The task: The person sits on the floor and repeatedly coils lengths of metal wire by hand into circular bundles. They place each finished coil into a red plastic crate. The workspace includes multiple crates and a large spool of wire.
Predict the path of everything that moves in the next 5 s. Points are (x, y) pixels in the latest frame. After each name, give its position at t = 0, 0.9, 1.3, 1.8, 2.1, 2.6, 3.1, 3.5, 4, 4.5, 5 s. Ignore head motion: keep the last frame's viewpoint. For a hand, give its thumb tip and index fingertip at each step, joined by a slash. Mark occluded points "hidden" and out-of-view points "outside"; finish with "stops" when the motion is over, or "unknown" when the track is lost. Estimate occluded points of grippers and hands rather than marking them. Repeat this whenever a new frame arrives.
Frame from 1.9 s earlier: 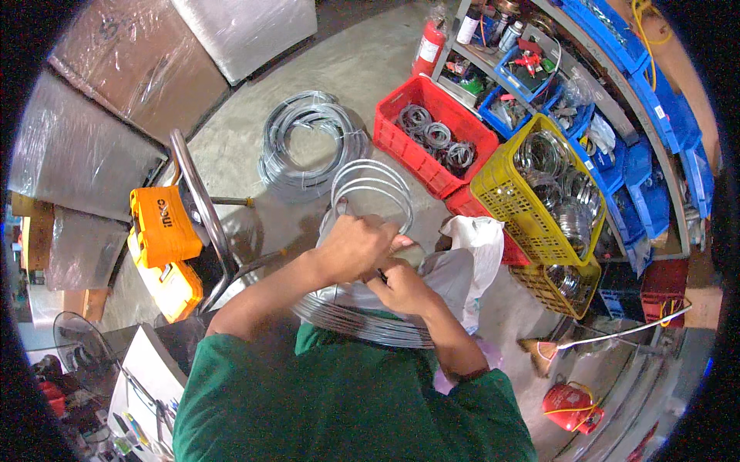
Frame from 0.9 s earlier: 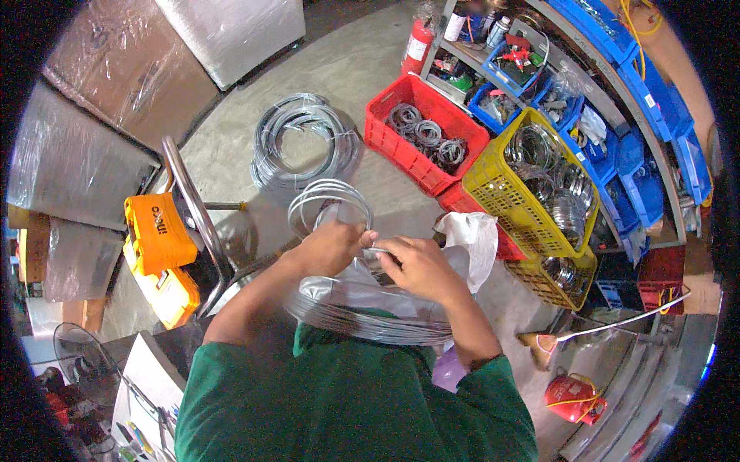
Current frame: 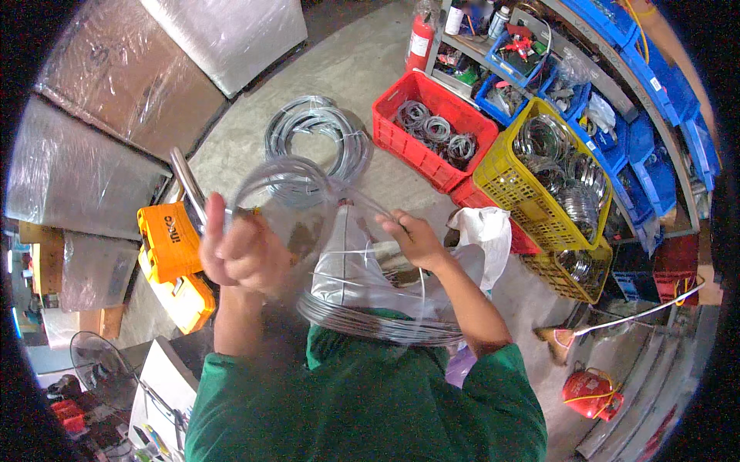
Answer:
small steel wire coil: (284, 208) (367, 221) (357, 228) (361, 213) (300, 184) (337, 189) (374, 206) (376, 212) (307, 174) (308, 168) (368, 197)
left hand: (208, 187)/(217, 254) (309, 193)/(316, 250) (302, 199)/(308, 240) (327, 198)/(335, 233) (258, 168)/(278, 198) (277, 177)/(282, 214) (327, 193)/(333, 225) (332, 199)/(351, 218) (258, 172)/(268, 196) (252, 174)/(264, 199) (310, 188)/(325, 217)
right hand: (386, 226)/(382, 219) (443, 174)/(435, 182) (391, 202)/(383, 206) (368, 238)/(360, 226) (433, 249)/(429, 239) (473, 220)/(467, 226) (406, 210)/(394, 218) (401, 226)/(387, 230) (438, 258)/(437, 256) (437, 240)/(436, 244) (406, 213)/(393, 216)

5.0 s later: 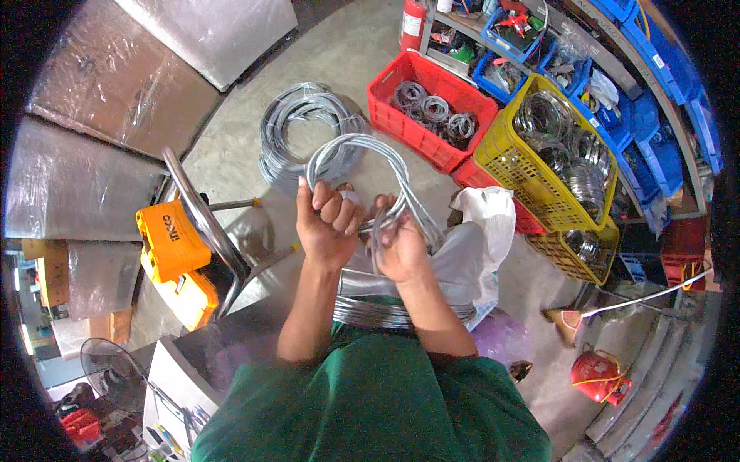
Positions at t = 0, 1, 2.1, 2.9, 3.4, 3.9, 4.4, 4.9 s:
small steel wire coil: (358, 182) (359, 200) (400, 268) (407, 261) (396, 251) (415, 254) (398, 270) (401, 272)
left hand: (297, 177)/(314, 207) (338, 189)/(355, 210) (385, 257)/(386, 287) (393, 247)/(401, 274) (388, 249)/(403, 260) (405, 261)/(400, 273) (365, 234)/(362, 268) (371, 232)/(367, 258)
right hand: (401, 197)/(387, 201) (375, 224)/(372, 221) (502, 148)/(481, 163) (529, 165)/(496, 174) (522, 166)/(488, 172) (529, 153)/(504, 174) (453, 213)/(466, 238) (469, 218)/(483, 215)

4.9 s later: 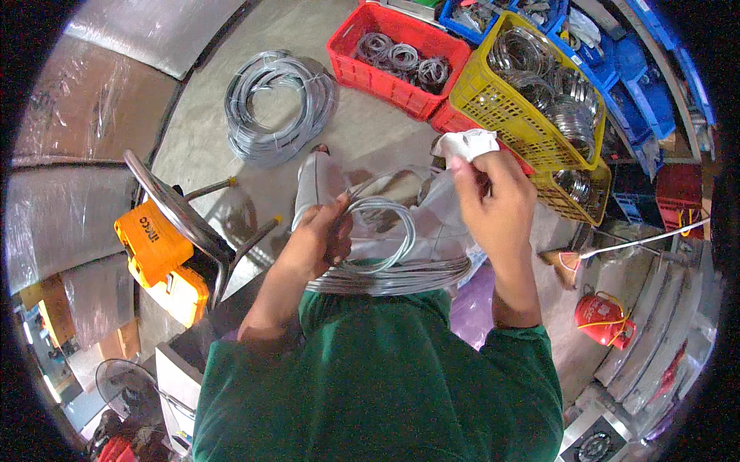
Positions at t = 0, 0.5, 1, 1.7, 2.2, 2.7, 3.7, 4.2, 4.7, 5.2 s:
small steel wire coil: (377, 233) (383, 217) (370, 197) (350, 201) (365, 255) (375, 208) (364, 186) (364, 176) (360, 164) (381, 175)
left hand: (339, 193)/(338, 223) (328, 174)/(331, 216) (322, 161)/(333, 193) (300, 162)/(302, 192) (316, 211)/(316, 250) (321, 184)/(328, 212) (315, 175)/(334, 197) (325, 170)/(344, 191) (296, 150)/(318, 177) (327, 154)/(352, 168)
right hand: (446, 164)/(462, 159) (420, 157)/(410, 174) (405, 194)/(399, 199) (413, 213)/(424, 206) (455, 200)/(472, 184) (407, 200)/(396, 210) (390, 202)/(381, 196) (386, 194)/(395, 203) (406, 191)/(421, 196) (418, 159)/(414, 166)

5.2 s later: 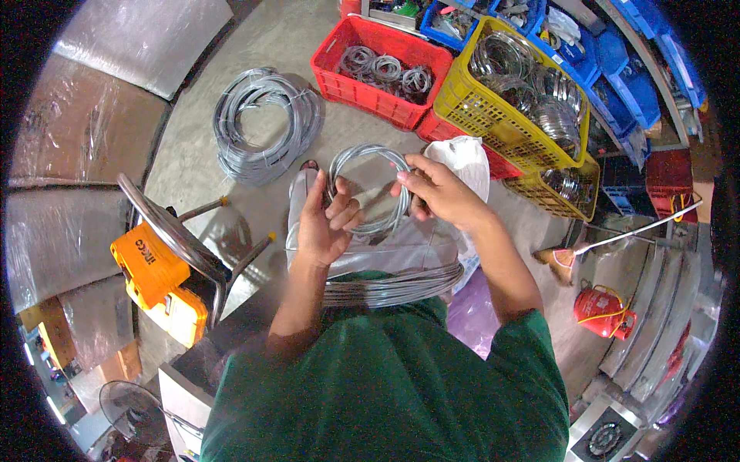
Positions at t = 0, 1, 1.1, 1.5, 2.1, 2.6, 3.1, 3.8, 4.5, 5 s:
small steel wire coil: hidden hidden hidden hidden (364, 282) (385, 240) (154, 108) (339, 196) (364, 183) (324, 212)
left hand: (315, 173)/(340, 185) (343, 259)/(343, 248) (341, 266)/(342, 257) (349, 271)/(346, 266) (341, 287)/(337, 280) (339, 263)/(334, 249) (173, 241)/(192, 235) (330, 216)/(329, 193) (304, 219)/(306, 212) (281, 224)/(291, 227)
right hand: (403, 172)/(400, 179) (370, 194)/(369, 192) (373, 210)/(373, 205) (395, 269)/(399, 267) (394, 283)/(399, 276) (434, 246)/(440, 237) unknown

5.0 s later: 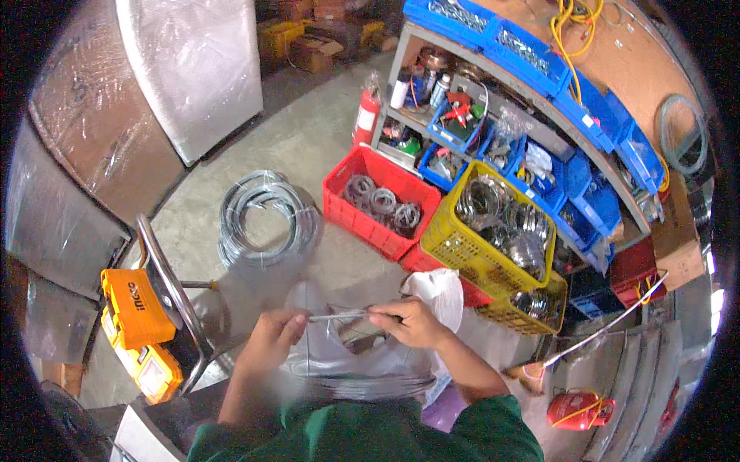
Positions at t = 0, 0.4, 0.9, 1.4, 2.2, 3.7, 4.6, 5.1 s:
small steel wire coil: (339, 315) (357, 323) (364, 343) (336, 314) (336, 284) (300, 319) (283, 299) (297, 300)
left hand: (304, 317)/(308, 322) (342, 325)/(358, 329) (357, 358)/(369, 356) (317, 325)/(321, 363) (335, 331)/(335, 366) (343, 322)/(322, 341) (263, 324)/(273, 355) (337, 284)/(359, 293)
right hand: (373, 321)/(368, 311) (378, 317)/(374, 311) (376, 333)/(372, 325) (362, 302)/(352, 293) (360, 298)/(347, 297) (374, 319)/(370, 308) (328, 304)/(317, 316) (353, 343)/(354, 330)

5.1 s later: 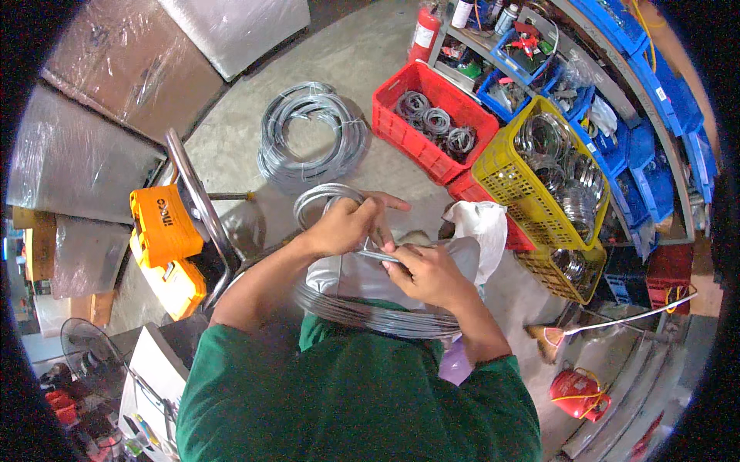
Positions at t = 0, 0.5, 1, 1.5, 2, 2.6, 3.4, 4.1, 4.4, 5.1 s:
small steel wire coil: (330, 210) (340, 229) (369, 274) (365, 245) (332, 177) (171, 98) (356, 209) (377, 212) (379, 212) (324, 151)
left hand: (378, 195)/(402, 209) (391, 223)/(390, 249) (401, 312)/(352, 322) (358, 240)/(344, 270) (263, 143)/(270, 188) (111, 102)/(116, 134) (294, 177)/(299, 209) (337, 184)/(351, 209) (347, 185)/(352, 215) (285, 130)/(287, 157)
right hand: (386, 267)/(390, 252) (405, 237)/(422, 217) (400, 290)/(366, 246) (380, 230)/(384, 231) (412, 220)/(381, 209) (432, 234)/(430, 233) (448, 195)/(444, 197) (412, 215)/(400, 221) (380, 231)/(373, 228) (458, 270)/(462, 270)

